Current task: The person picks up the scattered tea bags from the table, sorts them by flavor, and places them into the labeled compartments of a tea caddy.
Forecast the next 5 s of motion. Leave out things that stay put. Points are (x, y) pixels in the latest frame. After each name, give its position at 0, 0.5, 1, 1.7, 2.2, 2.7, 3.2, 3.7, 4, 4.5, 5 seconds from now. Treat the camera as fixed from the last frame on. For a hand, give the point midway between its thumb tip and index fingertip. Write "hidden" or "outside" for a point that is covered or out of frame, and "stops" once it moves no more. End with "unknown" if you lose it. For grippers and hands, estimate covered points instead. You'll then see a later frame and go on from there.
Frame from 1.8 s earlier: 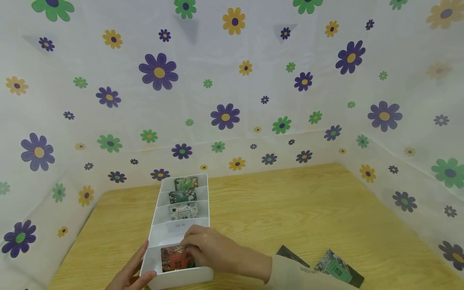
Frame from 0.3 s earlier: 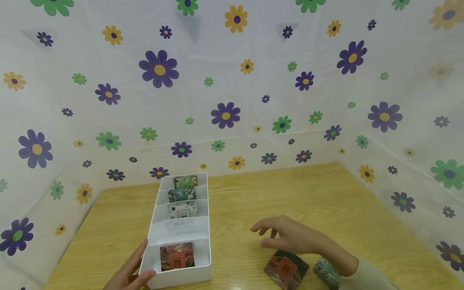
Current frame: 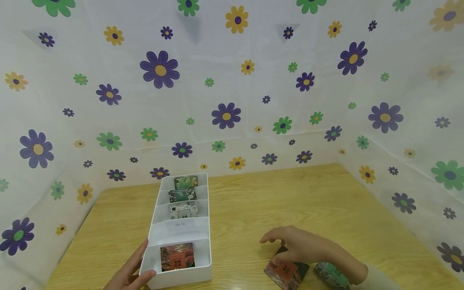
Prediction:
red and black tea bag: (286, 270) (284, 271) (283, 267) (278, 264) (275, 266) (275, 268) (276, 265) (258, 241) (240, 230) (210, 229) (187, 236)
right hand: (266, 248) (270, 263) (271, 256) (272, 248) (273, 248) (269, 254) (273, 247) (263, 225) (249, 215) (221, 215) (199, 221)

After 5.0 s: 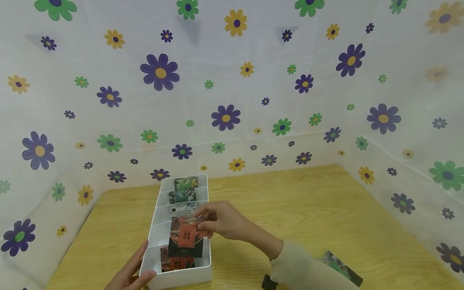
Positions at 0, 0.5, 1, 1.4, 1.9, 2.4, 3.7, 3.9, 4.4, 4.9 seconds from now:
red and black tea bag: (186, 237) (179, 252) (178, 259) stops
green and black tea bag: (340, 268) (340, 268) (340, 268) (340, 268) (340, 268) (340, 268) (335, 272) (335, 270) (330, 268) (305, 249)
right hand: (199, 221) (190, 237) (188, 246) (189, 244) (213, 224) (257, 208) (323, 257) (324, 257) (320, 256) (301, 237)

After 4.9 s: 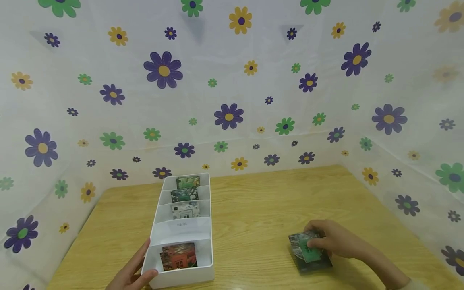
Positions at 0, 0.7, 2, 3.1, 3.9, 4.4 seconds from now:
green and black tea bag: (310, 251) (266, 216) (198, 206) (183, 233) stops
right hand: (303, 238) (268, 204) (207, 193) (189, 223) (190, 222) (197, 212)

